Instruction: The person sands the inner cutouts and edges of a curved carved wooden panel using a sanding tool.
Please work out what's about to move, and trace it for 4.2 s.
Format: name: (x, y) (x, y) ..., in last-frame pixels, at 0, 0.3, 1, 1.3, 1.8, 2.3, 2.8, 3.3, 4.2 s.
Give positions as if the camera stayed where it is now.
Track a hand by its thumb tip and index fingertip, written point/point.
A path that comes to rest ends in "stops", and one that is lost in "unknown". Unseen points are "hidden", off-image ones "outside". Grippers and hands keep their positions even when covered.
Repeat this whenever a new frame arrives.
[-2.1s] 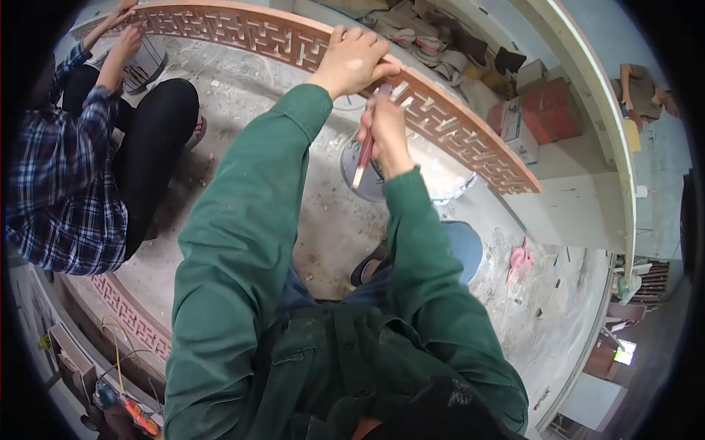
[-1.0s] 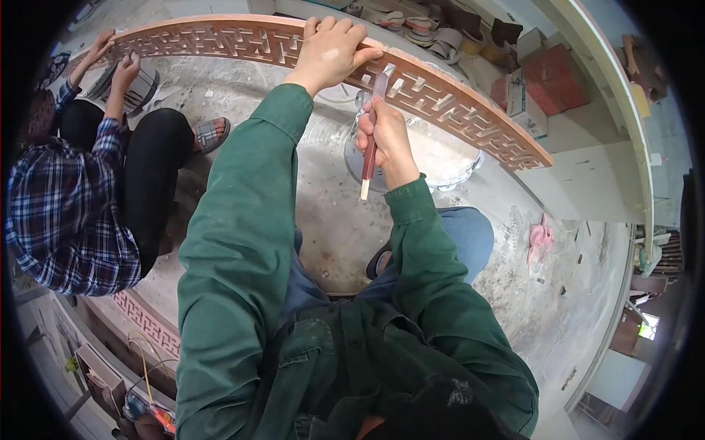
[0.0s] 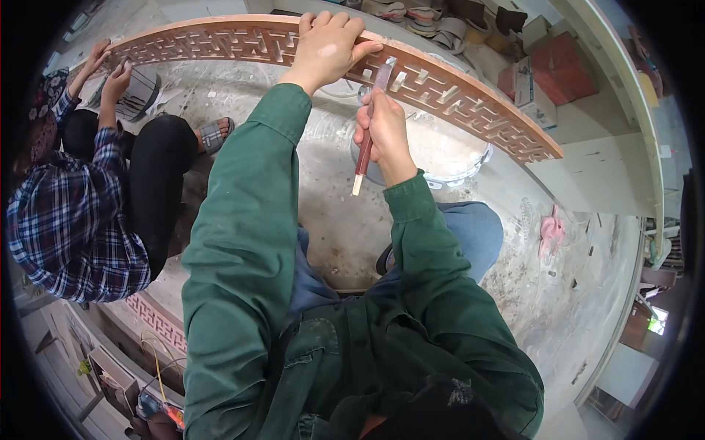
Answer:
sandpaper-wrapped wooden stick: (370, 125) (366, 110) (363, 111) (367, 107) (375, 123) (382, 137) (389, 125) (367, 126) (373, 129)
long carved wooden lattice panel: (317, 48) (318, 47) (316, 49) (319, 50) (314, 49) (341, 51) stops
right hand: (377, 89)/(362, 101) (374, 66)/(357, 76) (369, 64)/(353, 78) (371, 62)/(355, 74) (378, 85)/(365, 95) (379, 126)/(384, 116) (387, 122)/(400, 103) (358, 119)/(383, 94) (372, 119)/(382, 95)

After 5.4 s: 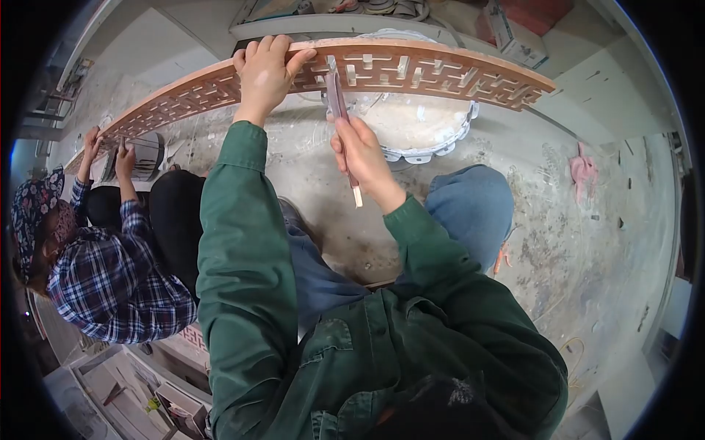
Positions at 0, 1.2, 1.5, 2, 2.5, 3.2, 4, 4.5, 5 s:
sandpaper-wrapped wooden stick: (344, 136) (340, 122) (347, 113) (349, 122) (348, 188) (333, 81) (277, 97) (234, 121) (236, 100)
long carved wooden lattice panel: (278, 69) (274, 73) (273, 74) (275, 73) (276, 75) (259, 86) stops
left hand: (311, 54)/(289, 45) (313, 55)/(288, 49) (313, 56)/(288, 49) (313, 56)/(288, 49) (312, 61)/(290, 50) (292, 46)/(319, 39) (278, 83)/(282, 65) (208, 95)/(225, 82) (221, 81)/(238, 65)
right hand: (339, 124)/(327, 123) (330, 102)/(329, 107) (339, 109)/(349, 110) (342, 116)/(348, 109) (332, 185)/(334, 182) (321, 64)/(306, 83) (288, 132)/(288, 106) (279, 116)/(278, 103) (268, 160)/(277, 176)

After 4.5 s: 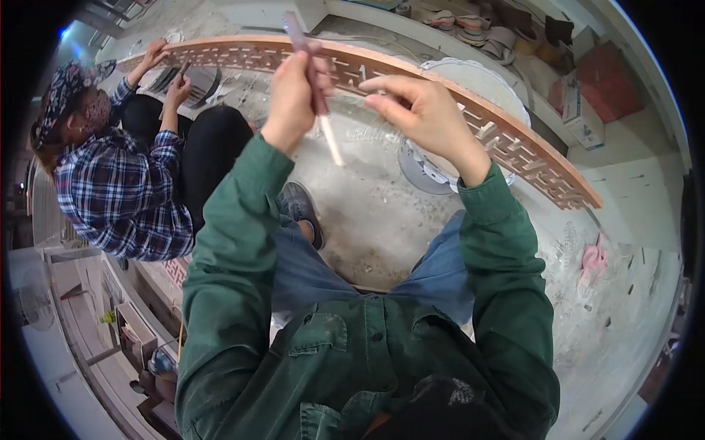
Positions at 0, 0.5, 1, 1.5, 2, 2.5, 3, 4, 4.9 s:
sandpaper-wrapped wooden stick: (314, 88) (327, 71) (354, 74) (370, 73) (372, 123) (295, 104) (304, 102) (312, 97) (293, 87)
left hand: (300, 53)/(321, 50) (321, 47)/(340, 39) (353, 64)/(375, 56) (365, 76)/(385, 70) (375, 124)/(394, 107) (309, 109)/(325, 79) (316, 102)/(330, 73) (323, 96)/(335, 67) (306, 82)/(314, 56)
right hand: (368, 105)/(368, 92) (334, 138)/(335, 156) (338, 142)/(336, 150) (347, 150)/(352, 146) (424, 75)/(411, 83) (426, 63)/(436, 59) (418, 68)/(438, 86) (417, 65)/(437, 93) (409, 65)/(436, 88)

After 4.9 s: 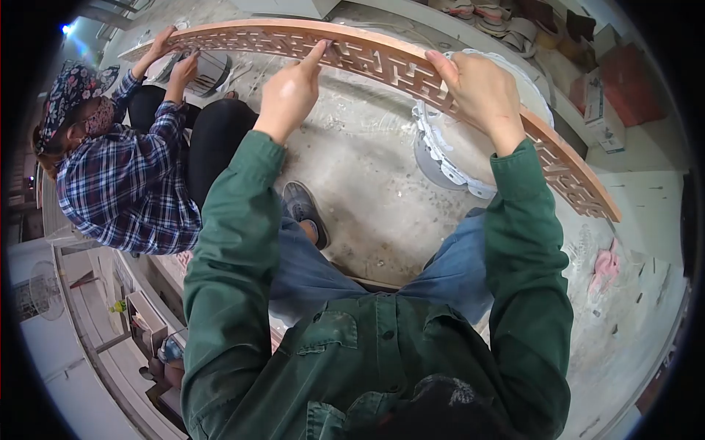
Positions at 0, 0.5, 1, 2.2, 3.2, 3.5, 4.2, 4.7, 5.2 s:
sandpaper-wrapped wooden stick: (302, 77) (306, 81) (297, 79) (304, 76) (293, 67) (293, 63) (291, 62) (296, 75) (289, 75)
long carved wooden lattice panel: (355, 53) (353, 56) (350, 55) (337, 52) stops
left hand: (316, 71)/(324, 44) (316, 74)/(326, 47) (309, 73)/(320, 45) (309, 72)/(318, 45) (300, 69)/(311, 40) (296, 70)/(308, 38) (296, 71)/(310, 40) (301, 80)/(313, 48) (297, 76)/(307, 46)
right hand: (430, 55)/(459, 81) (430, 57)/(460, 85) (430, 57)/(460, 83) (407, 72)/(450, 74) (421, 76)/(452, 73) (420, 77)/(451, 73) (423, 76)/(453, 73) (419, 77)/(448, 71) (281, 378)/(245, 336)

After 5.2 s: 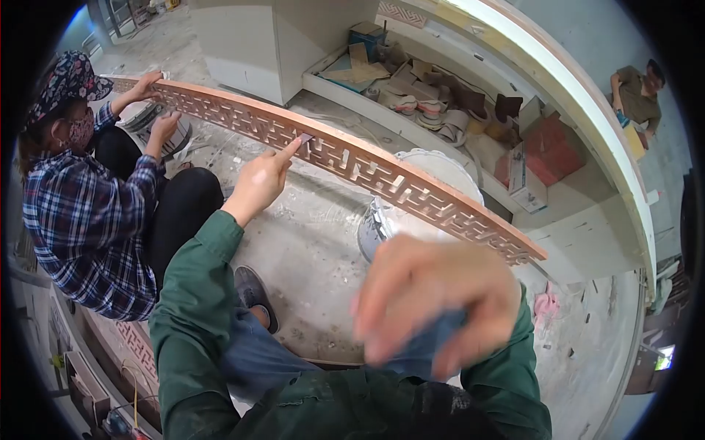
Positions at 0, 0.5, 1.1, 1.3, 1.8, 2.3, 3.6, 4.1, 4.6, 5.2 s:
sandpaper-wrapped wooden stick: (280, 163) (283, 161) (287, 172) (280, 160) (285, 169) (282, 165) (294, 150) (286, 152) (295, 162) (296, 155)
long carved wooden lattice panel: (322, 147) (322, 147) (322, 146) (323, 147) (327, 151) (330, 144) (330, 144) (342, 140) (327, 140) (323, 138)
left hand: (286, 165)/(300, 139) (284, 166)/(301, 140) (293, 173)/(311, 146) (286, 166)/(302, 139) (291, 174)/(305, 148) (288, 170)/(302, 145) (295, 159)/(311, 136) (290, 159)/(302, 134) (300, 164)/(314, 135) (299, 158)/(309, 131)
right hand: (420, 356)/(391, 340) (466, 421)/(434, 431) (395, 178)/(408, 166) (396, 178)/(409, 167) (400, 182)/(413, 172) (389, 201)/(389, 170) (431, 260)/(420, 200) (404, 172)/(416, 157) (395, 173)/(413, 162) (397, 165)/(416, 160)

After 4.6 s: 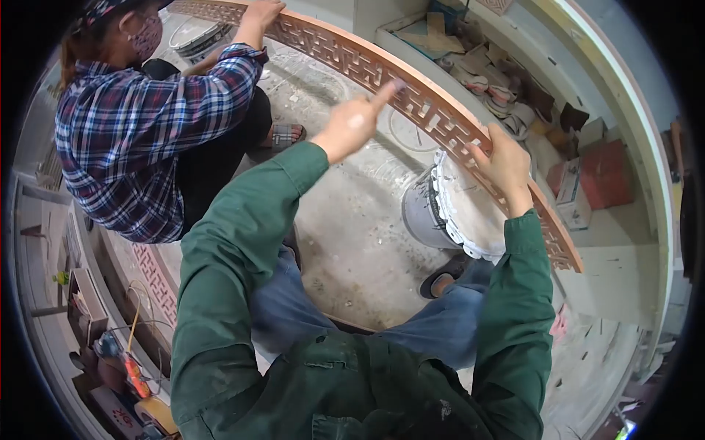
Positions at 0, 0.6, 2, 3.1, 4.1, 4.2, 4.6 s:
sandpaper-wrapped wooden stick: (371, 108) (372, 102) (381, 111) (381, 111) (370, 109) (375, 112) (380, 124)
left hand: (375, 112)/(397, 86) (375, 105)/(391, 81) (380, 111)/(405, 86) (375, 114)/(405, 86) (378, 108)/(377, 106) (383, 114)/(379, 108) (385, 115)/(384, 134)

